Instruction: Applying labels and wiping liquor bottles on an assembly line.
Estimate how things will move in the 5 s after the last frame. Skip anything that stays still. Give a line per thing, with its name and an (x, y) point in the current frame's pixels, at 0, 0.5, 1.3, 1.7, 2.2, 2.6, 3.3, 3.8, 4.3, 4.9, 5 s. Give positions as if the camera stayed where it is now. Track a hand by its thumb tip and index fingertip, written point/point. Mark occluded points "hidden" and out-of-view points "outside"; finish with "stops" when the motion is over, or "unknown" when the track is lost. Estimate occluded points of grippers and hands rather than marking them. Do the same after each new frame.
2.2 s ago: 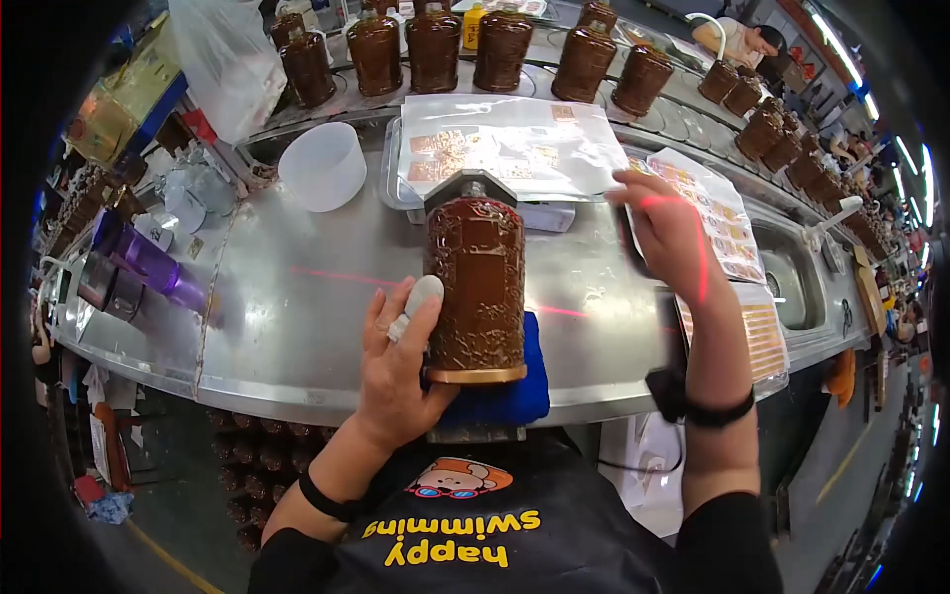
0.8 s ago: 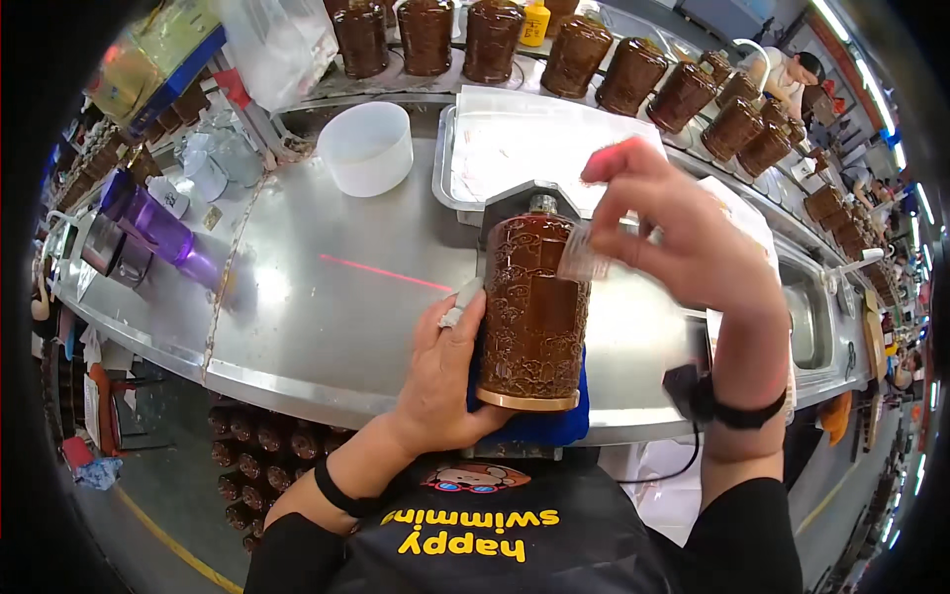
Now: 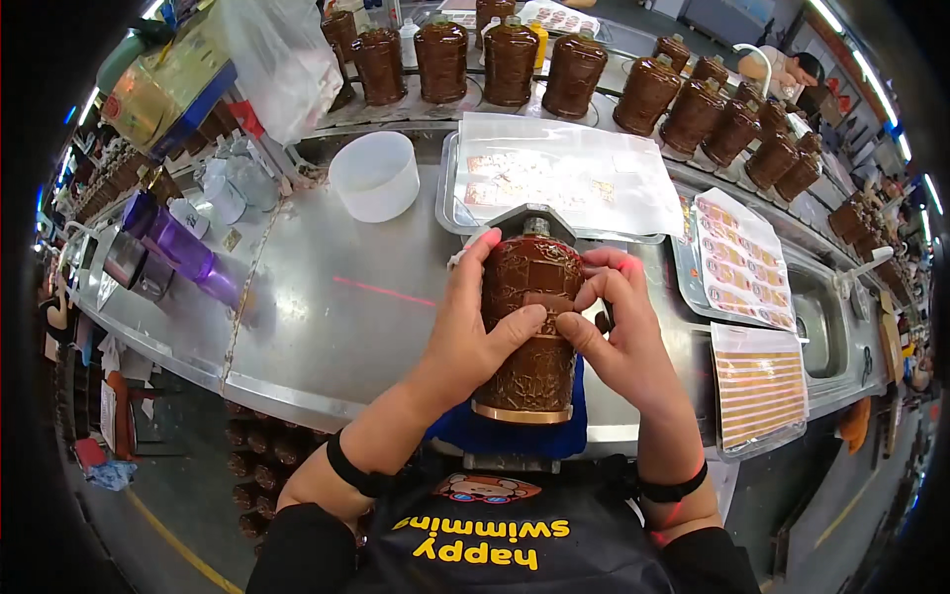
green squeegee with black grip: (603, 319) (601, 318) (598, 322) (597, 321) (600, 317) (605, 313) (594, 319) (594, 318) (594, 281) (609, 278) (623, 294)
left hand: (530, 312)/(490, 235) (537, 316)/(494, 242) (538, 326)/(490, 237) (541, 319)/(491, 235) (524, 304)/(498, 237) (525, 301)/(495, 232) (536, 319)/(492, 236) (534, 317)/(489, 239) (527, 308)/(489, 235) (519, 385)/(522, 298) (526, 407)/(539, 315)
right hand: (561, 320)/(582, 307) (559, 322)/(583, 308) (553, 327)/(584, 308) (554, 325)/(585, 307) (560, 320)/(583, 307) (573, 311)/(585, 301) (553, 319)/(581, 256) (554, 318)/(582, 254) (588, 262)/(607, 253) (593, 255)/(600, 255) (617, 260)/(619, 256)

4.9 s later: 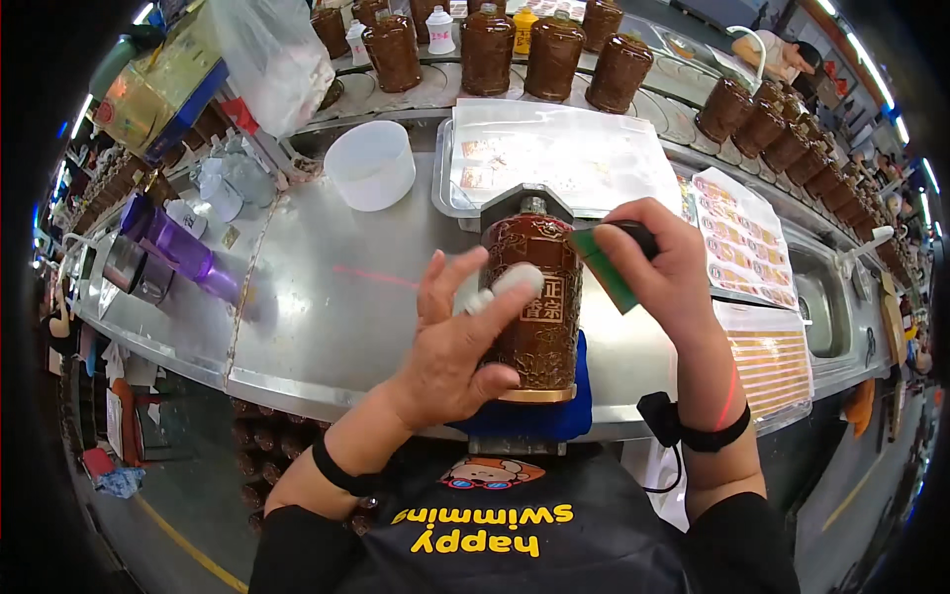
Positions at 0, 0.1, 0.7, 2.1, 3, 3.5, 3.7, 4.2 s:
brown liquor bottle with gold base ring: (530, 301) (532, 301) (523, 292) (556, 301) (212, 283) (247, 202) (246, 197) (235, 201)
small square gold decal: (545, 298) (546, 296) hidden (584, 283) hidden hidden hidden hidden
green squeegee with black grip: (613, 261) (628, 278) (521, 299) (610, 363) hidden hidden hidden hidden
brown liquor bottle: hidden hidden hidden hidden hidden (535, 74) (535, 74) (509, 39)
left hand: (524, 374)/(525, 284) (531, 395)/(542, 301) (517, 414)/(504, 336) (544, 190)/(557, 205) (164, 247)/(158, 243) (226, 166)/(212, 170) (217, 175)/(201, 167) (246, 247)/(236, 212)
right hand: (596, 238)/(604, 237) (621, 242)/(623, 238) (541, 326)/(548, 310) (585, 404)/(595, 337) (451, 333)/(400, 288) (513, 48)/(504, 38) (498, 12)/(495, 4) (535, 3)/outside

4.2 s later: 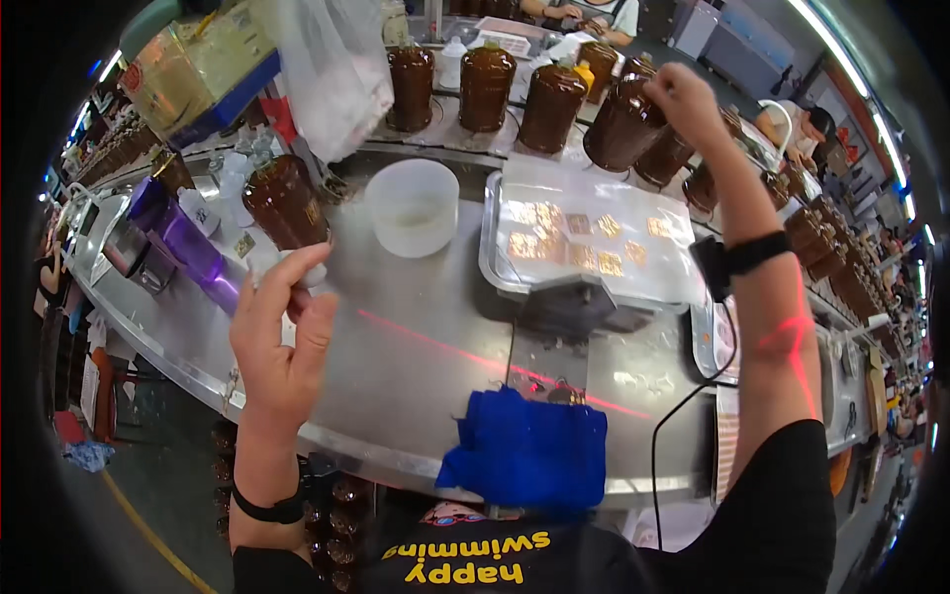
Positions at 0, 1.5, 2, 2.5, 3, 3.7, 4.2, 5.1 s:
green squeegee with black grip: hidden hidden hidden hidden hidden (742, 352) (615, 317) (739, 251)
brown liquor bottle: (625, 125) (490, 395) (485, 398) (502, 389) (521, 391) (546, 380) (546, 375) (525, 373)
long decal with gold Chinese characters: hidden (751, 313) (756, 310) (715, 277) (712, 270) (632, 398) (565, 374) (675, 260)
left hand: (329, 299)/(320, 252) (488, 328)/(530, 331) (478, 330)/(521, 330) (497, 324)/(536, 332) (523, 336)/(551, 334) (530, 323)/(563, 320) (555, 417)/(508, 327) (526, 385)/(496, 312)
right hand: (644, 86)/(657, 83) (764, 320)/(775, 330) (779, 299)/(782, 302) (721, 261)/(726, 259) (728, 258)/(734, 255) (696, 365)/(708, 352) (584, 320)/(596, 314) (714, 239)/(715, 243)

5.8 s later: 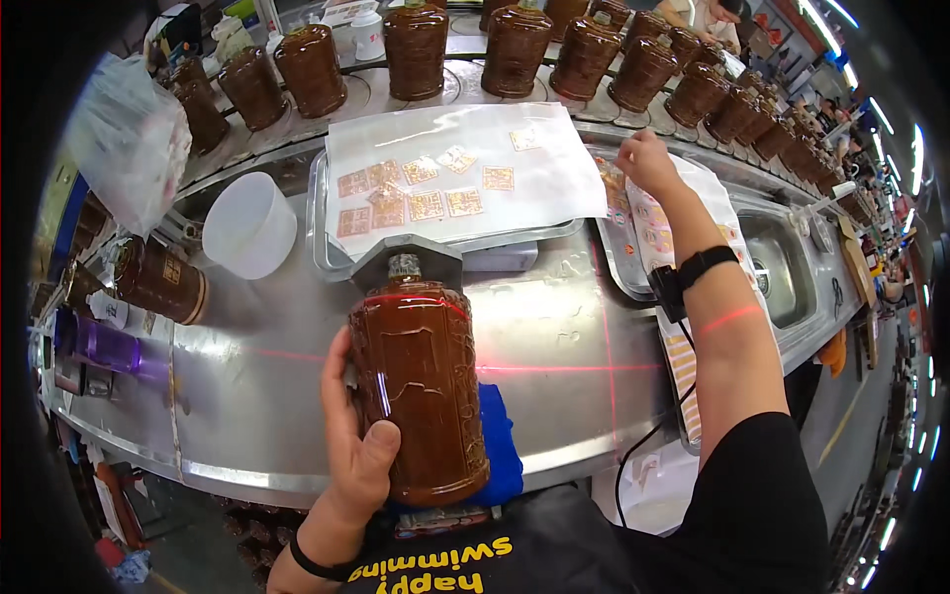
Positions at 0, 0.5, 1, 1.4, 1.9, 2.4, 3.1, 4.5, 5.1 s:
green squeegee with black grip: (711, 189) (736, 227) (472, 281) (468, 279) (462, 279) (460, 273) (456, 281) (447, 280) (447, 276)
long decal with gold Chinese characters: (613, 186) (584, 272) (430, 369) (424, 370) (421, 370) (417, 365) (416, 370) (413, 368) (410, 365)
left hand: (387, 427)/(349, 324) (346, 382)/(364, 314) (432, 421)/(363, 328) (421, 420)/(360, 326) unknown
right hand: (617, 164)/(622, 158) (671, 226)/(686, 221) (423, 295)/(442, 287) (419, 289)/(434, 283) (410, 290)/(428, 279) (409, 285)/(428, 276) (409, 293)/(428, 282) (404, 298)/(419, 281) (402, 291)/(420, 280)

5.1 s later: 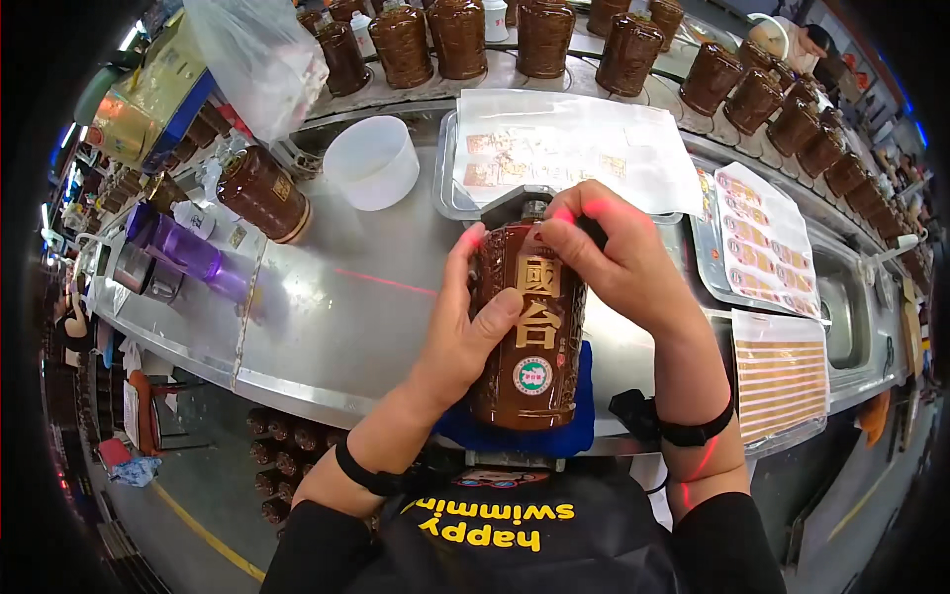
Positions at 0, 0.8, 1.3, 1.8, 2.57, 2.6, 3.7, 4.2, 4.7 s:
green squeegee with black grip: (589, 232) (599, 338) (598, 338) (597, 343) (647, 324) (652, 326) (625, 340) (624, 344) (622, 329)
right hand: (548, 236)/(561, 232) (553, 344)/(585, 308) (554, 344)/(584, 309) (552, 349)/(586, 311) (632, 324)/(637, 286) (642, 321)/(645, 282) (617, 346)/(618, 308) (622, 335)/(632, 309) (623, 312)/(625, 285)

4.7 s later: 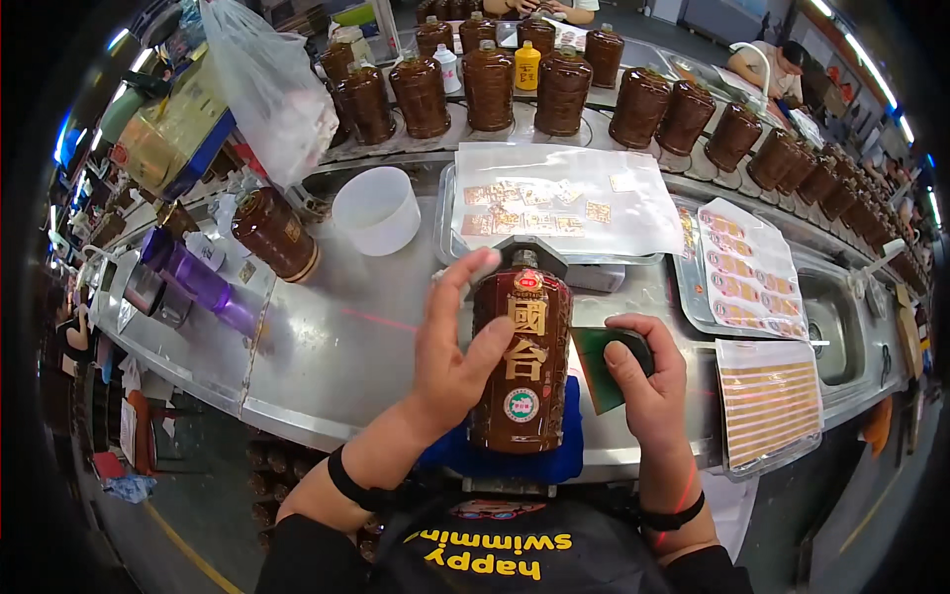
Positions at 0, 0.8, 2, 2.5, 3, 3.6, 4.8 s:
green squeegee with black grip: (609, 364) (587, 294) (536, 247) (569, 260) (510, 371) (562, 455) (612, 394)
left hand: (504, 319)/(482, 258) (492, 312)/(500, 273) (519, 351)/(552, 306) (530, 433)/(557, 400) (493, 433)/(471, 382) (471, 363)/(459, 319) (544, 438)/(553, 387)
right hand: (609, 348)/(611, 323) (575, 277)/(576, 256) (521, 235)/(519, 235) (560, 238)/(560, 228) (531, 395)/(521, 380) (549, 466)/(547, 446) (605, 386)/(612, 373)

